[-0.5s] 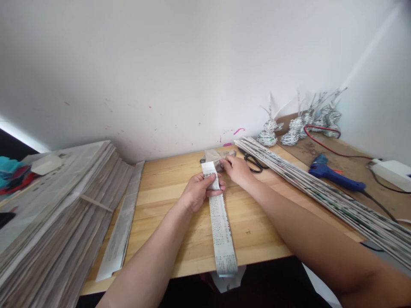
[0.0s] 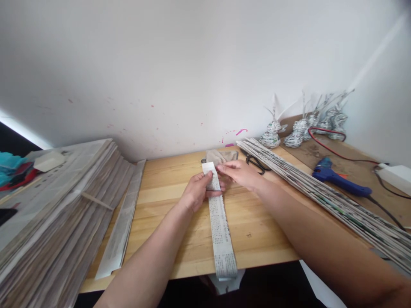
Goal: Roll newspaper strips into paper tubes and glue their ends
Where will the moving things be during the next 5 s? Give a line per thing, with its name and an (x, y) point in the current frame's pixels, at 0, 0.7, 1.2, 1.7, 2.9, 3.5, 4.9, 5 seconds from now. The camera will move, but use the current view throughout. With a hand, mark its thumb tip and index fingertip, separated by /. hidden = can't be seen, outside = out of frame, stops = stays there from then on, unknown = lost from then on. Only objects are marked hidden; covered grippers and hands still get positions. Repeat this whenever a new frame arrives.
left hand: (213, 172)/(219, 176) (221, 179)/(221, 178) (222, 179)/(221, 180) (225, 181)/(225, 181) (222, 179)/(225, 184) (221, 179)/(224, 182) (226, 181)/(228, 184) (225, 180)/(227, 183)

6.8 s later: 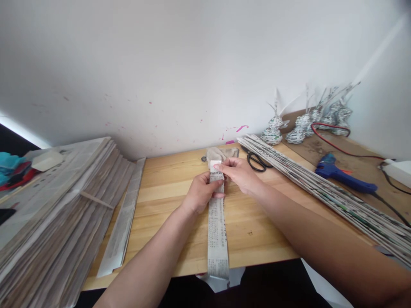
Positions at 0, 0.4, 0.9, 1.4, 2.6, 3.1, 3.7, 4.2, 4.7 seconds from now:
left hand: (227, 180)/(225, 177) (228, 178)/(224, 180) (228, 179)/(225, 181) (223, 173)/(224, 176) (223, 172)/(227, 177) (227, 177)/(225, 181) (227, 176)/(227, 181) (231, 179)/(232, 184) (228, 176)/(231, 183)
right hand: (214, 165)/(223, 170) (212, 169)/(221, 173) (212, 168)/(223, 172) (216, 162)/(218, 171) (214, 168)/(219, 171) (213, 166)/(219, 171) (213, 167)/(215, 172) (214, 164)/(221, 171) (214, 169)/(218, 175)

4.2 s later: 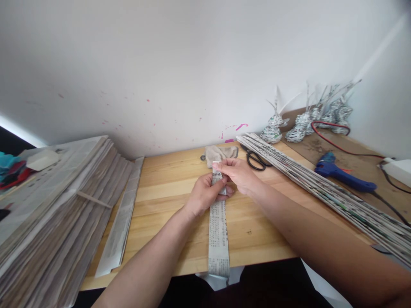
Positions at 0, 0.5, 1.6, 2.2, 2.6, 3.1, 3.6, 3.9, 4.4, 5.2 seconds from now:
left hand: (231, 178)/(231, 183) (227, 175)/(231, 182) (228, 177)/(226, 180) (225, 175)/(224, 179) (228, 179)/(226, 182) (227, 178)/(225, 180) (225, 173)/(227, 180) (228, 177)/(228, 182) (231, 183)/(232, 186) (230, 180)/(233, 186)
right hand: (213, 163)/(220, 170) (213, 168)/(217, 174) (219, 164)/(223, 166) (223, 157)/(221, 154) (214, 169)/(219, 178) (215, 166)/(218, 175) (214, 166)/(218, 171) (212, 167)/(217, 170) (214, 165)/(219, 168) (213, 169)/(215, 174)

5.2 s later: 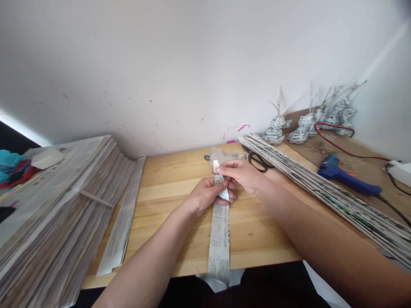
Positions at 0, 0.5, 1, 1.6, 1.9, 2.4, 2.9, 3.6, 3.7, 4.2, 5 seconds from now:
left hand: (232, 181)/(235, 187) (229, 177)/(230, 183) (229, 178)/(226, 184) (230, 179)/(226, 184) (227, 176)/(227, 179) (228, 177)/(228, 180) (225, 175)/(225, 179) (226, 177)/(229, 179) stops

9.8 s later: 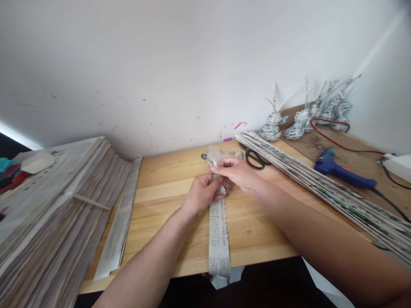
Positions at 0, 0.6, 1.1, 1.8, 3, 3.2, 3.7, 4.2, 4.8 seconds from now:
left hand: (227, 177)/(229, 184) (229, 180)/(230, 184) (229, 181)/(230, 188) (226, 178)/(228, 181) (225, 176)/(225, 178) (224, 175)/(225, 177) (223, 175)/(223, 177) (223, 174)/(222, 180) (231, 187)/(231, 184)
right hand: (209, 168)/(219, 172) (210, 169)/(218, 173) (212, 166)/(216, 170) (212, 169)/(218, 172) (213, 164)/(218, 167) (220, 167)/(221, 166) (221, 156)/(217, 153) (211, 168)/(213, 175) (212, 167)/(217, 171)

